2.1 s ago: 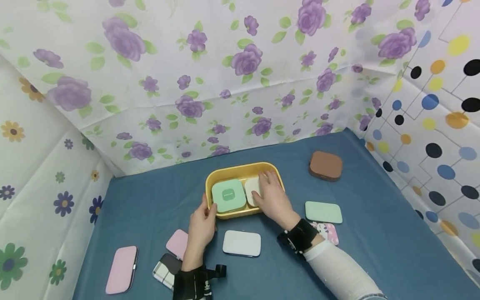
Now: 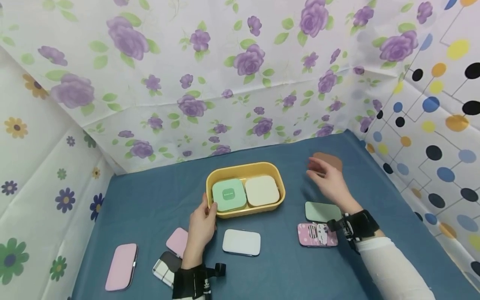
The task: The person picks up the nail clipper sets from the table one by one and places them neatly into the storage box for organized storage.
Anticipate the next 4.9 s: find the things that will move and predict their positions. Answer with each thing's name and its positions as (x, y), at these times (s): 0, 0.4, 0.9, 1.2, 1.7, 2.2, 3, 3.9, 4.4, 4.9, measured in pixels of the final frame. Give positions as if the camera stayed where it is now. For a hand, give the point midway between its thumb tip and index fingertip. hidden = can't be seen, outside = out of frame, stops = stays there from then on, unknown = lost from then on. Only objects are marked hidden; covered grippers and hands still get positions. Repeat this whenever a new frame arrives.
brown square case: (327, 163) (327, 163) (326, 166) (325, 165) (324, 165) (325, 165) (324, 167) (329, 170) (336, 179) (337, 181)
right hand: (303, 164) (318, 160) (315, 162) (315, 162) (315, 162) (316, 163) (316, 163) (320, 163) (332, 174) (332, 177)

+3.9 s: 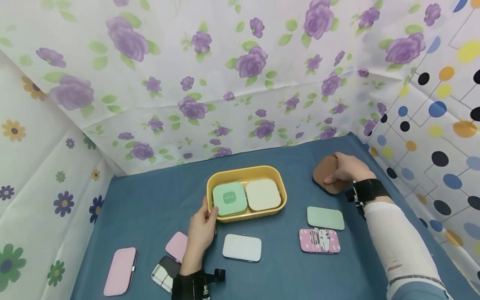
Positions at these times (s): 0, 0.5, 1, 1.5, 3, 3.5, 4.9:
brown square case: (331, 174) (339, 183) (340, 186) (341, 184) (307, 181) (287, 185) (249, 192)
right hand: (323, 166) (334, 177) (334, 180) (339, 176) (304, 172) (285, 176) (251, 181)

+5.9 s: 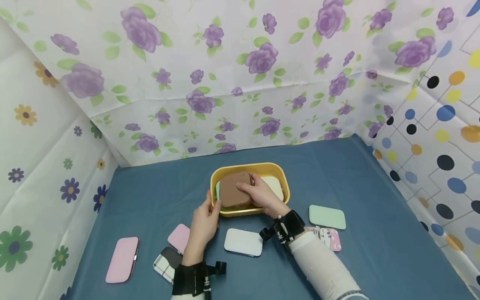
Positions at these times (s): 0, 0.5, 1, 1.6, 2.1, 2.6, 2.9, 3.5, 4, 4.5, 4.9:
right hand: (238, 177) (236, 182) (232, 185) (232, 187) (229, 189) (232, 186) (232, 186) (232, 183) (245, 186) (275, 187) (300, 193)

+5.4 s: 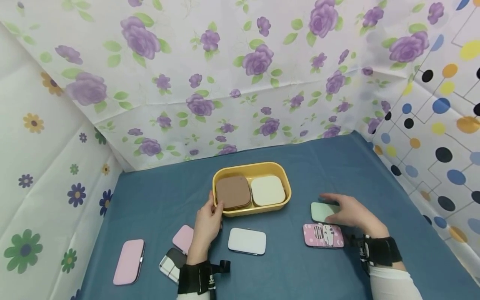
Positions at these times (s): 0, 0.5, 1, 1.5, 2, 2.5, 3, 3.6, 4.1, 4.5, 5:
light green rectangular case: (329, 213) (329, 213) (330, 212) (331, 208) (332, 208) (330, 208) (330, 207) (331, 208) (332, 204) (326, 199) (313, 192)
right hand: (317, 205) (318, 206) (318, 207) (320, 206) (319, 206) (319, 207) (319, 206) (318, 207) (319, 203) (312, 199) (299, 192)

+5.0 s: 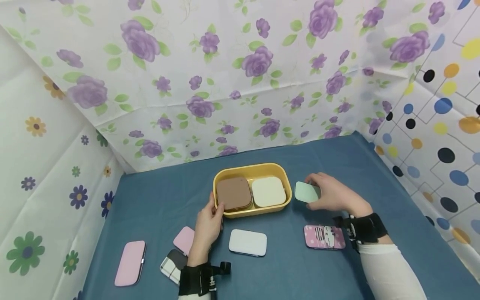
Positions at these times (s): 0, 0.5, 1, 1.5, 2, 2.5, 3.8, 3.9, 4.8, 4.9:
light green rectangular case: (312, 194) (292, 186) (275, 184) (266, 181) (266, 180) (264, 180) stops
right hand: (300, 193) (281, 186) (264, 184) (256, 181) (256, 181) (254, 181) (254, 182) (253, 182) (258, 184) (261, 186)

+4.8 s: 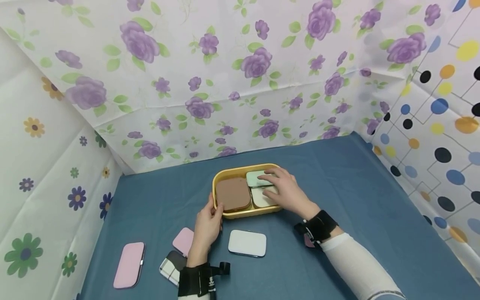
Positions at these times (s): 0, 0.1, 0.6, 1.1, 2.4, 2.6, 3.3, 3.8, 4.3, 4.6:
pink cartoon-patterned case: (309, 241) (309, 241) (309, 241) (309, 241) (309, 241) (309, 241) (326, 245) (329, 245) stops
right hand: (258, 185) (261, 186) (276, 192) (286, 194) (308, 228) (309, 232) (310, 237) stops

